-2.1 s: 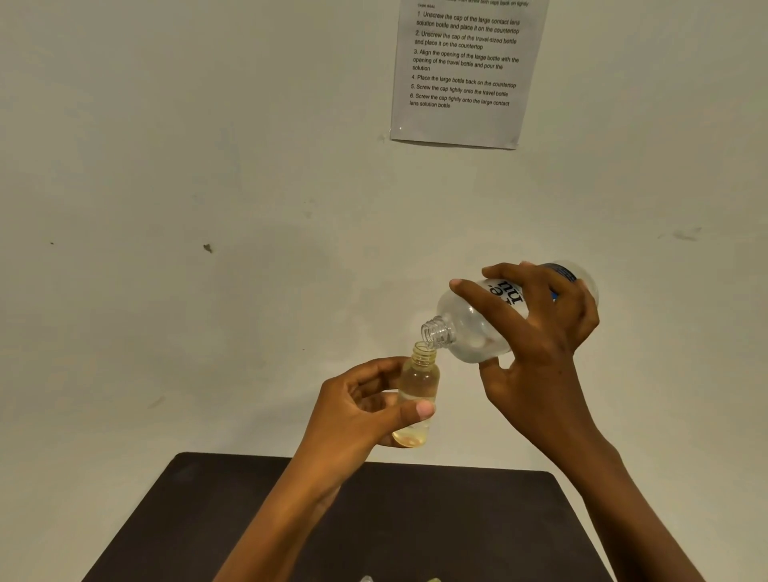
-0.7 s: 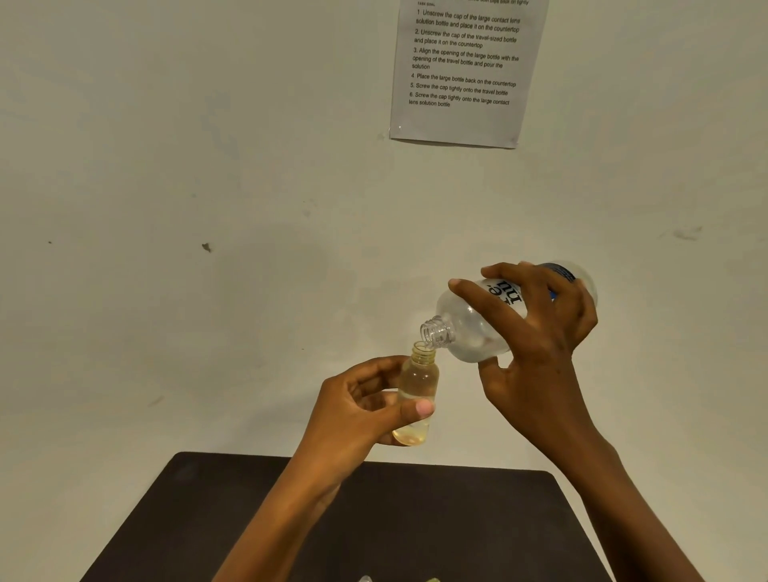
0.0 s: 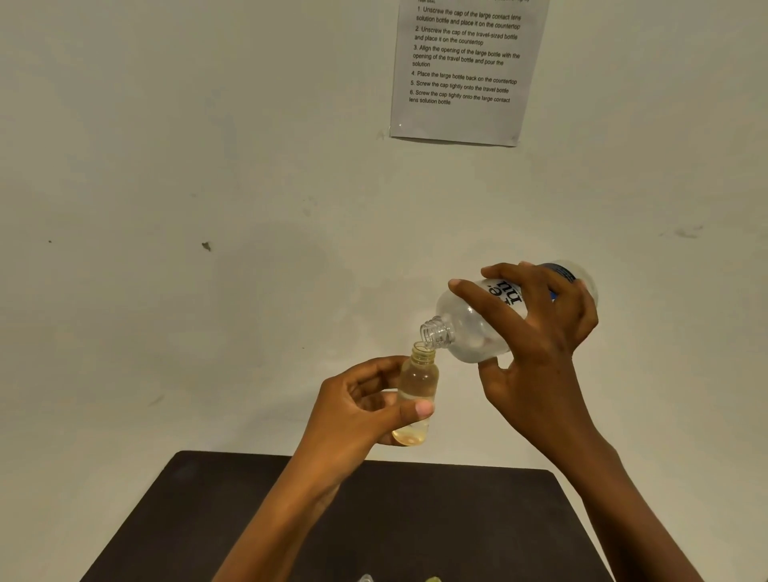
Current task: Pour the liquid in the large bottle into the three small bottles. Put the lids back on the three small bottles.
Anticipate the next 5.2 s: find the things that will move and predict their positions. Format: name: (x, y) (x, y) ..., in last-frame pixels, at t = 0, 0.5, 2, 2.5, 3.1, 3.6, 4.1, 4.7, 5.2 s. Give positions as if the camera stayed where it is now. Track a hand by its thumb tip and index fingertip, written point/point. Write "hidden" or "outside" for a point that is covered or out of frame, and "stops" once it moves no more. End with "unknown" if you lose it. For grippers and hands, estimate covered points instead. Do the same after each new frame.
large clear solution bottle: (502, 313) (493, 347) outside stops
small pale-tinted bottle: (416, 394) (413, 414) outside stops
small yellow bottle: (433, 580) (433, 580) (433, 580) (433, 580) (433, 580) (433, 580) outside (442, 521) (403, 498)
pink spray cap with tube: hidden hidden outside outside outside outside outside (525, 428) (448, 401)
left hand: (433, 403)/(420, 357) (426, 425)/(414, 383) outside/(307, 581) outside outside outside/(423, 577) outside (447, 520)/(428, 488) (429, 494)/(409, 453)
right hand: (476, 339)/(463, 272) (469, 374)/(457, 308) outside/(511, 550) outside outside outside outside (510, 440)/(533, 406) (435, 421)/(459, 374)

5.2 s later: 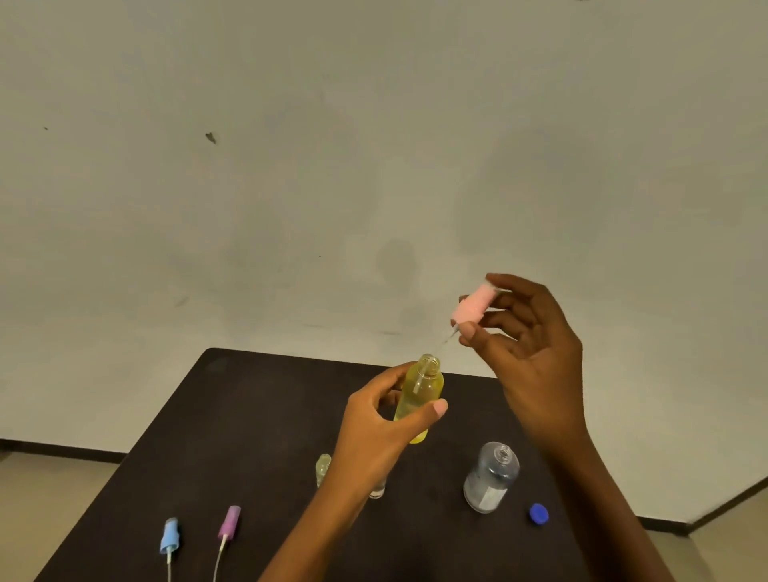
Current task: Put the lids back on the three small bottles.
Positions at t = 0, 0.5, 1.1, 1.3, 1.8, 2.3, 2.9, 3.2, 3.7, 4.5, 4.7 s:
small yellow bottle: (419, 397) (425, 400) (431, 401) stops
pink spray cap with tube: (474, 305) (441, 338) (448, 345) (447, 348) (448, 345) (447, 345) (444, 345) (448, 346) (443, 346) (445, 349) (451, 350)
left hand: (443, 397)/(426, 358) (451, 403)/(433, 355) (460, 402)/(441, 357) (461, 402)/(441, 358) (464, 405)/(447, 358) (465, 406)/(448, 361) (464, 405)/(447, 360) (466, 409)/(451, 362) (458, 401)/(441, 358) stops
right hand: (457, 327)/(488, 278) (438, 359)/(446, 302) (439, 362)/(455, 298) (443, 358)/(455, 303) (435, 366)/(458, 306) (443, 363)/(458, 306) (440, 360)/(453, 301) (426, 371)/(449, 316) (443, 363)/(459, 302) (432, 368)/(447, 307) (425, 369)/(450, 297)

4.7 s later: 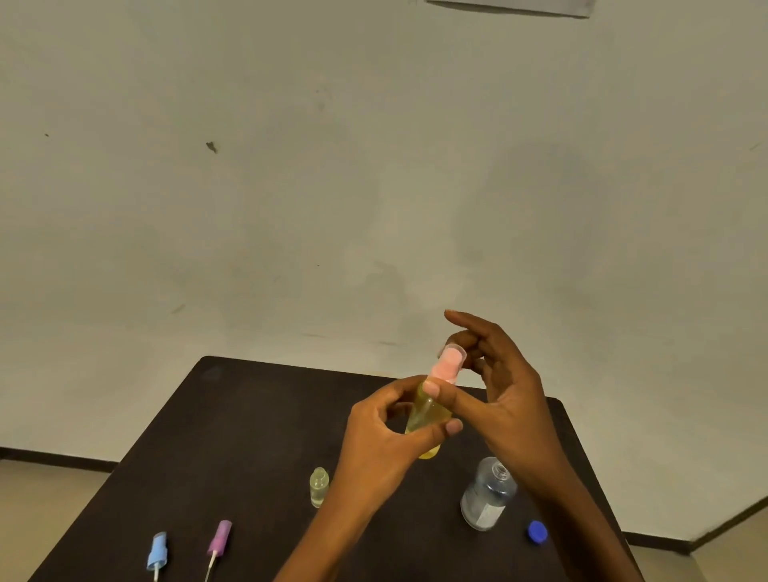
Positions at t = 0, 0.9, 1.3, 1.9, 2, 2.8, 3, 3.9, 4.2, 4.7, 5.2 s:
small yellow bottle: (428, 418) (427, 417) (426, 419) (427, 419) (428, 422) (423, 422) (424, 424) (413, 448) (420, 484) (418, 498) (416, 494)
pink spray cap with tube: (448, 366) (441, 368) (443, 369) (439, 367) (439, 368) (442, 374) (436, 372) (425, 412) (425, 455) (427, 478) (426, 477)
purple spray cap with tube: (220, 539) (220, 539) (220, 539) (220, 539) (220, 539) (220, 539) (220, 539) (220, 539) (220, 539) (213, 535) (306, 521)
left hand: (461, 417)/(437, 374) (455, 416)/(434, 371) (457, 418)/(437, 373) (456, 418)/(437, 374) (458, 419)/(440, 378) (451, 415)/(446, 384) (450, 422)/(440, 383) (435, 454)/(423, 403) (319, 470)/(319, 442) (228, 548)/(223, 508) (336, 539)/(337, 500)
right hand: (421, 384)/(447, 311) (438, 373)/(448, 308) (425, 386)/(449, 324) (431, 387)/(452, 326) (427, 389)/(459, 326) (417, 380)/(448, 332) (414, 384)/(442, 316) (405, 422)/(419, 410) (413, 465)/(433, 473) (422, 484)/(425, 488) (363, 532)/(362, 521)

